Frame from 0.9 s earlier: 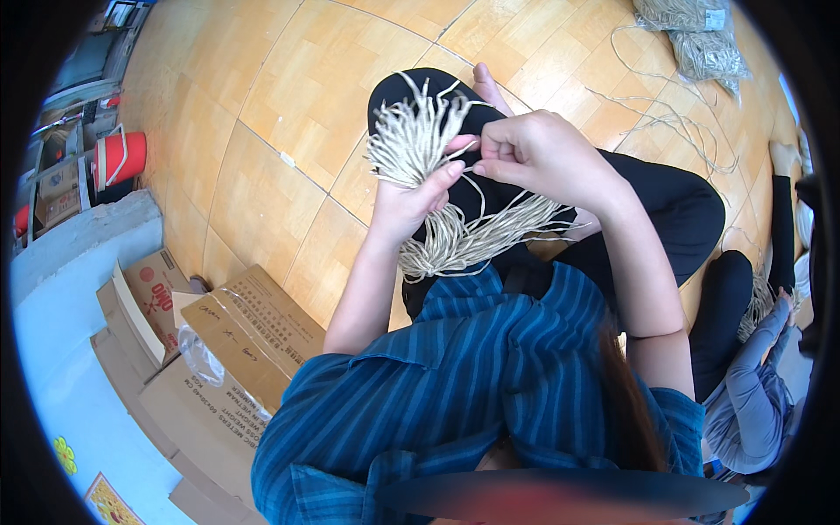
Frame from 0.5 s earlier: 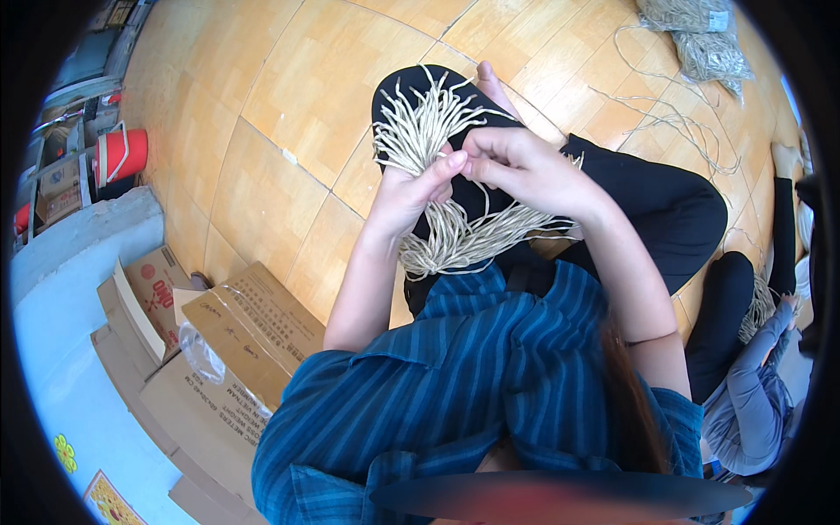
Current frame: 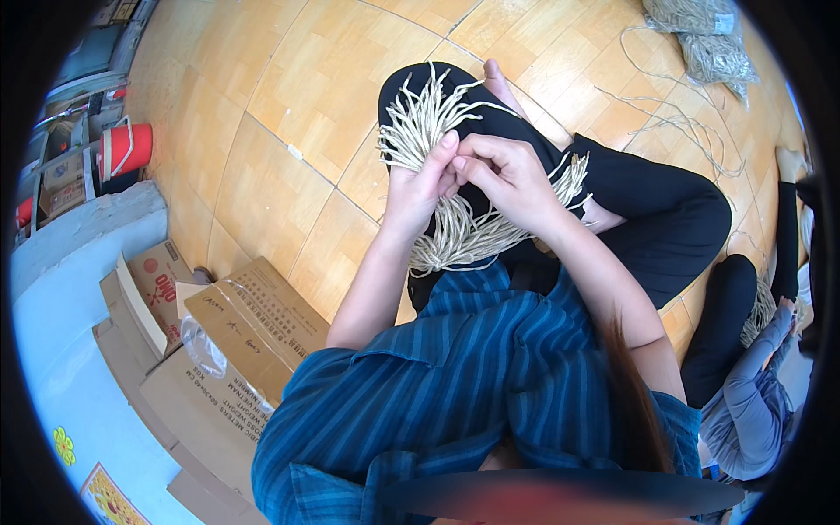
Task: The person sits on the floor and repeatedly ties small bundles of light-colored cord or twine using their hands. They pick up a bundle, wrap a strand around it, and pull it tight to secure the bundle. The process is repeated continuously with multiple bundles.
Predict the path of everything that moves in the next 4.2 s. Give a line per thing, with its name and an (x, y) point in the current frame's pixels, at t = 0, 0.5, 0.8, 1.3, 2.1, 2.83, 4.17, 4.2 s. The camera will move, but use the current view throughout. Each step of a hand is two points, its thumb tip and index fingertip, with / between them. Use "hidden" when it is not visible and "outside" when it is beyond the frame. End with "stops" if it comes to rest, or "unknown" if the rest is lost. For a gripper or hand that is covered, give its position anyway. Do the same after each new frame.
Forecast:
bundle of light-colored cords: (450, 234) (449, 232) (457, 238) (466, 242) (442, 235) (448, 236) stops
left hand: (447, 135)/(457, 154) (451, 138)/(450, 150) (459, 141)/(451, 145) (468, 154)/(459, 148) (396, 134)/(411, 107) (404, 128)/(427, 143) (457, 148)/(470, 141) (460, 150)/(470, 144)
right hand: (458, 158)/(458, 174) (446, 169)/(465, 194) (468, 191)/(477, 216) (474, 208)/(479, 227) (460, 171)/(466, 171) (553, 173)/(555, 166) (504, 157)/(520, 153) (497, 155)/(515, 152)

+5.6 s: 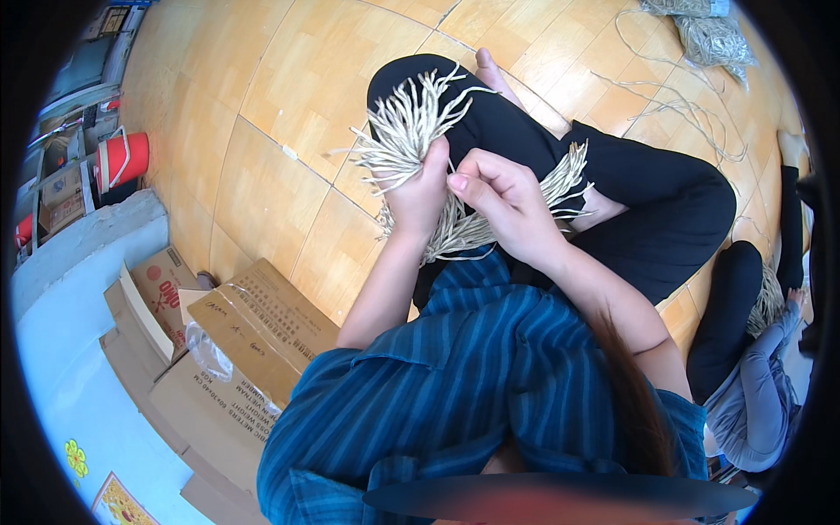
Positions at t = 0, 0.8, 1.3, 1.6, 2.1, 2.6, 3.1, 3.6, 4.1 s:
left hand: (438, 138)/(426, 127) (417, 129)/(416, 139) (431, 138)/(409, 108) (446, 117)/(418, 102) (366, 124)/(389, 120) (423, 123)/(444, 122) (443, 131)/(449, 138) (439, 127)/(451, 122) (448, 134)/(458, 132)
right hand: (454, 179)/(468, 198) (481, 152)/(488, 159) (491, 201)/(502, 190) (490, 197)/(496, 191) (535, 184)/(541, 178) (438, 138)/(440, 130) (504, 133)/(495, 117) (500, 139)/(507, 147) (471, 132)/(489, 140)

